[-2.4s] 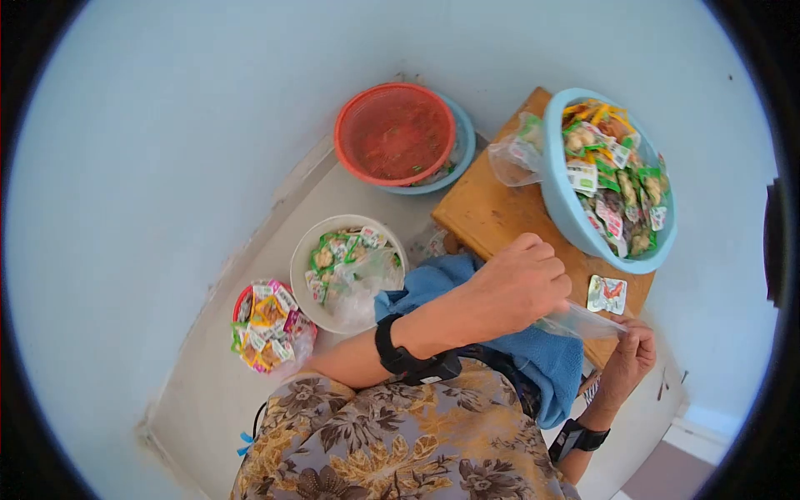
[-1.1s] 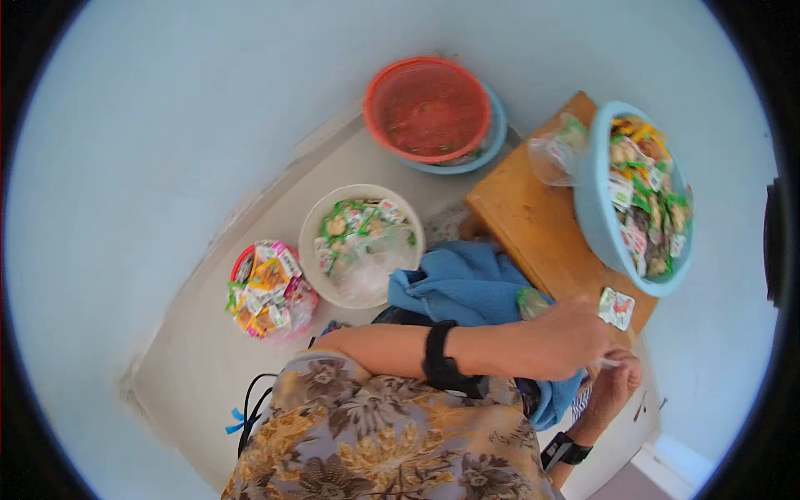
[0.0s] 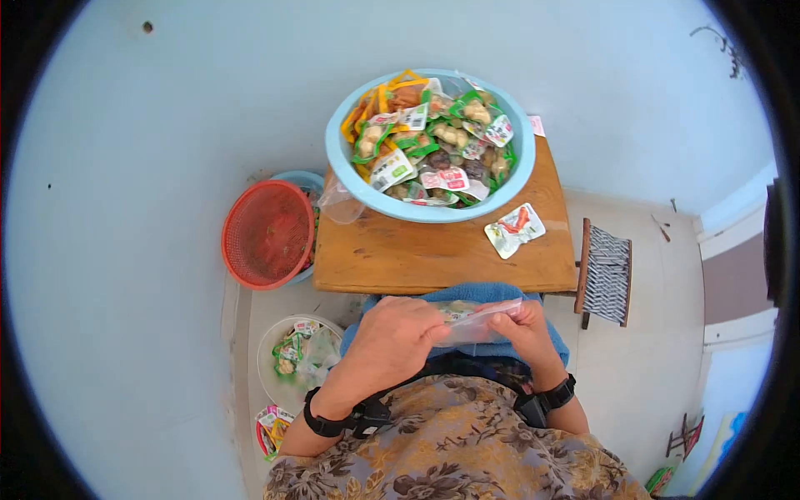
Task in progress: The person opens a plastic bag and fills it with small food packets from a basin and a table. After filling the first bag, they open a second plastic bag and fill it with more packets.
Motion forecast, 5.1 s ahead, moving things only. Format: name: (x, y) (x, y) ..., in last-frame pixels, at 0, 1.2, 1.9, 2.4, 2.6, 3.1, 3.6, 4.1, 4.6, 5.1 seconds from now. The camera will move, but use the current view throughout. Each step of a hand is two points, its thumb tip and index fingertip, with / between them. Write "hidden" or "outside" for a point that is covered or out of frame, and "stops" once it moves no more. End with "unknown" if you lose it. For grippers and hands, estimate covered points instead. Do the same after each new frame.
clear bag of green packets: (472, 321) (451, 322) (449, 302) (451, 305) (502, 279) (562, 185) (548, 134) (591, 125) (527, 121) (533, 120)
left hand: (446, 331)/(438, 330) (434, 300)/(423, 309) (434, 285)/(432, 296) (435, 292)/(434, 301) (433, 290)/(430, 299) (413, 294)/(410, 304) (297, 387)/(299, 397) (314, 390)/(319, 402) (324, 388)/(324, 398) (320, 382)/(325, 390)
right hand: (492, 316)/(478, 318) (472, 337)/(467, 304) (470, 310)/(469, 284) (466, 321)/(468, 289) (509, 297)/(515, 272) (563, 191)/(565, 184) (541, 137)/(542, 134) (592, 129)/(593, 130) (523, 130)/(526, 129) (552, 163)/(557, 162)

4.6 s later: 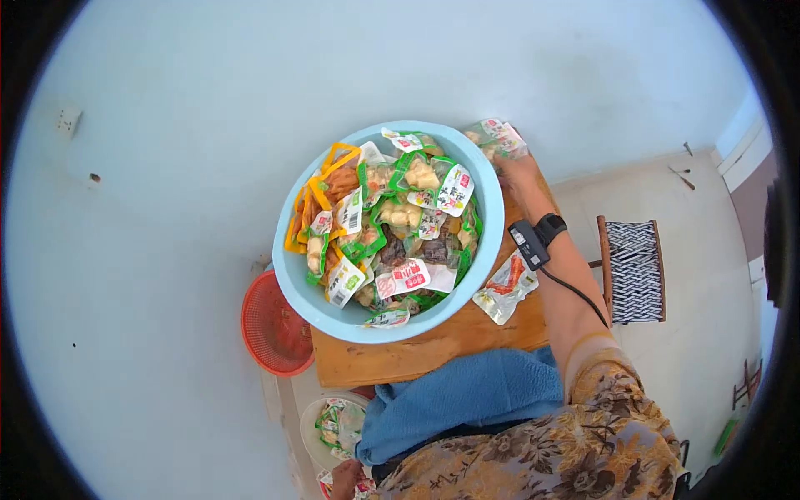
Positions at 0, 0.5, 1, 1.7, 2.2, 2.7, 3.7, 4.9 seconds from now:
clear bag of green packets: (496, 141) (511, 157) stops
clear zip plastic bag: hidden hidden (353, 462) (353, 462) (353, 462) (360, 455) (280, 478) (401, 428)
left hand: (357, 462)/(360, 468) (358, 450)/(365, 455) (354, 457)/(356, 456) (352, 433)/(349, 433) (340, 443)/(340, 445) (381, 458)/(377, 458) (269, 460)/(283, 455) (365, 438)/(372, 441)
right hand: (494, 154)/(499, 150) (531, 205)/(540, 193) (488, 328)/(485, 327) (438, 378)/(441, 379) (435, 375)/(439, 376) (441, 372)/(445, 371) (423, 387)/(424, 384) (453, 374)/(457, 372)

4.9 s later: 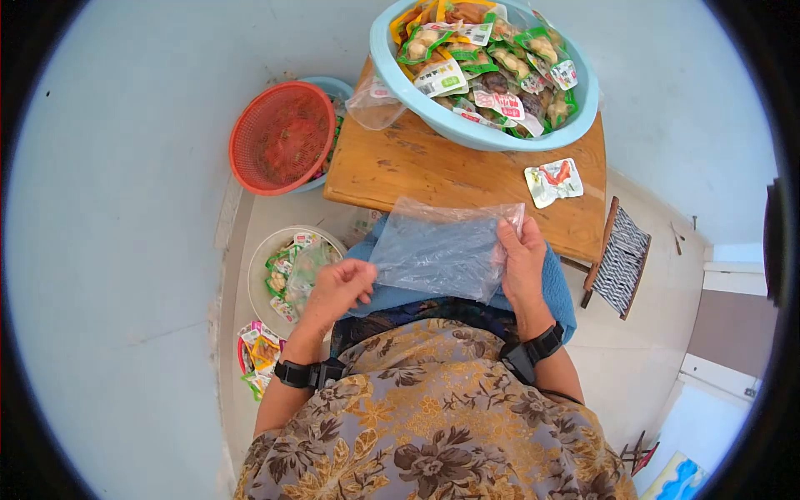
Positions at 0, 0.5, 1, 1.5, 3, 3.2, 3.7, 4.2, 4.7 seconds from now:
clear zip plastic bag: (444, 250) (431, 248) (419, 220) (410, 210) (377, 191) (370, 192) (373, 185) (378, 180) (390, 181)
left hand: (368, 264)/(369, 276) (378, 209)/(376, 219) (351, 172)/(351, 175) (467, 251)/(453, 224) (421, 233)/(423, 219) (424, 229)/(419, 228) (424, 225)/(423, 224) (417, 228)/(420, 219) (418, 221)/(419, 216)
right hand: (505, 218)/(505, 221) (483, 240)/(488, 227) (488, 218)/(486, 227) (463, 206)/(470, 217) (452, 217)/(455, 217) (456, 222)/(455, 216) (465, 208)/(460, 199) (455, 206)/(458, 188) (508, 121)/(486, 130)

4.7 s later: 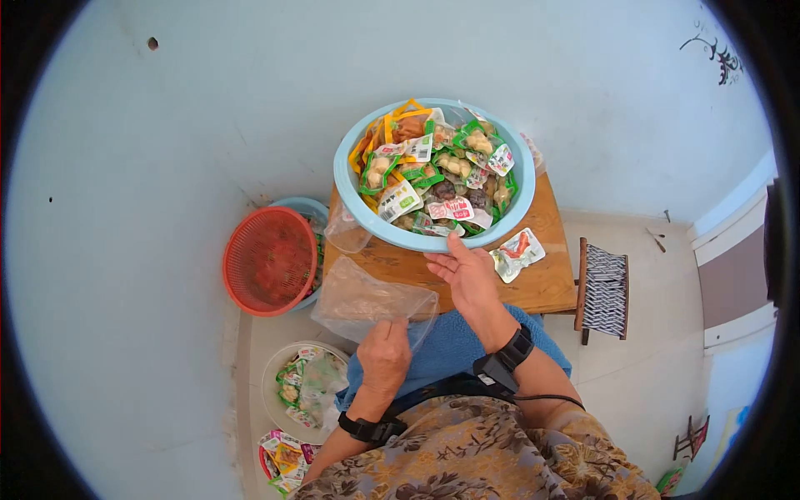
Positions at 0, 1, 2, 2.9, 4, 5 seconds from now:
clear zip plastic bag: (372, 304) (368, 299) (369, 293) (375, 292) (388, 296) (403, 291)
large light blue basin of snack packets: (434, 175) (437, 184) (446, 186) stops
yellow-edged snack packet: hidden hidden hidden (436, 225) (504, 287) (402, 306)
green snack packet: (379, 169) (379, 169) (417, 208) (507, 155) stops
left hand: (402, 326)/(403, 322) (395, 314)/(394, 313) (400, 311)/(399, 307) (407, 312)/(406, 310) (418, 312)/(417, 310) (455, 326)/(453, 325)
right hand: (455, 230)/(441, 239) (504, 225)/(503, 229) (418, 211)/(440, 214) (465, 213)/(477, 206) (534, 283)/(530, 272) (440, 317)/(429, 311)

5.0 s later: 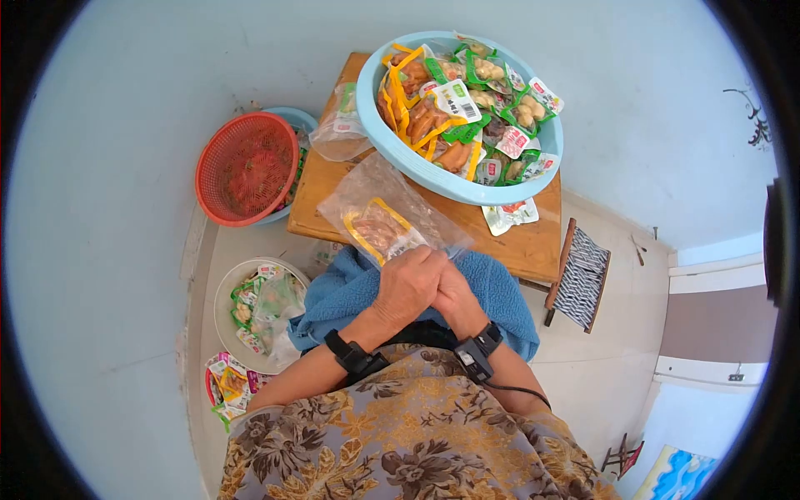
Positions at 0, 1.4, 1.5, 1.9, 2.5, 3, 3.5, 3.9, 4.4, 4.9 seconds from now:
yellow-edged snack packet: (381, 234) (354, 220) (354, 220) (354, 221) (353, 220) (357, 222) (362, 222) (354, 219) stops
yellow-edged snack packet: (439, 115) (439, 115) (439, 115) (439, 115) (432, 113) (500, 126) (470, 278) (421, 240) (390, 200) (386, 195)
left hand: (440, 267)/(439, 265) (416, 240)/(416, 236) (415, 240)/(415, 235) (416, 247)/(417, 241) (421, 252)/(421, 246) (420, 250)/(422, 244) (420, 246)/(422, 239) (423, 249)/(429, 240) (422, 249)/(424, 241) (420, 247)/(421, 237)
right hand: (420, 255)/(409, 246) (428, 249)/(426, 251) (435, 247)/(433, 250) (467, 98)/(477, 89) (439, 113)/(447, 101) (523, 126)/(514, 127) (496, 276)/(486, 268) (439, 254)/(436, 234) (402, 220)/(402, 207) (410, 215)/(409, 204)

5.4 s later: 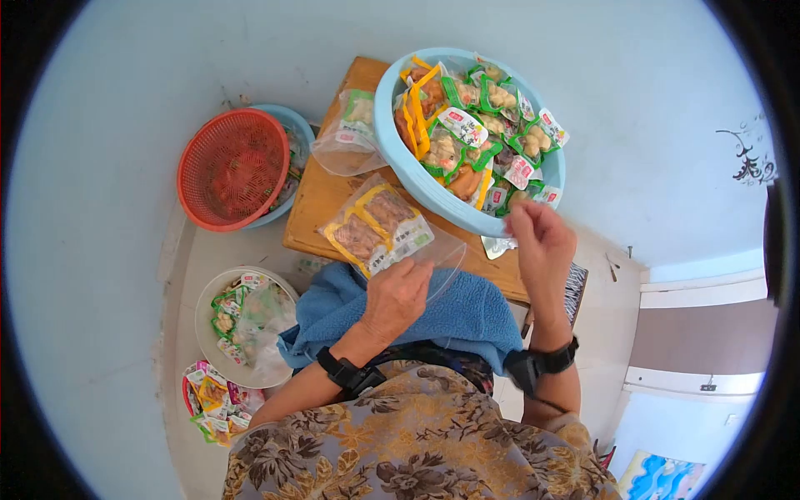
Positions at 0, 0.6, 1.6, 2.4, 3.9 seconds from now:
clear zip plastic bag: (390, 232) (385, 236) (403, 240) stops
yellow-edged snack packet: (360, 241) (359, 247) (374, 249) (374, 248) hidden
yellow-edged snack packet: (468, 184) (468, 183) (477, 270) (476, 309) (366, 240)
left hand: (427, 273)/(430, 264) (426, 286)/(434, 269) (437, 286)/(428, 288) (436, 290)/(441, 282) (442, 289)/(456, 275)
right hand: (509, 215)/(507, 206) (477, 166)/(478, 170) (493, 285)/(482, 283) (507, 302)/(499, 297) (397, 257)/(388, 256)

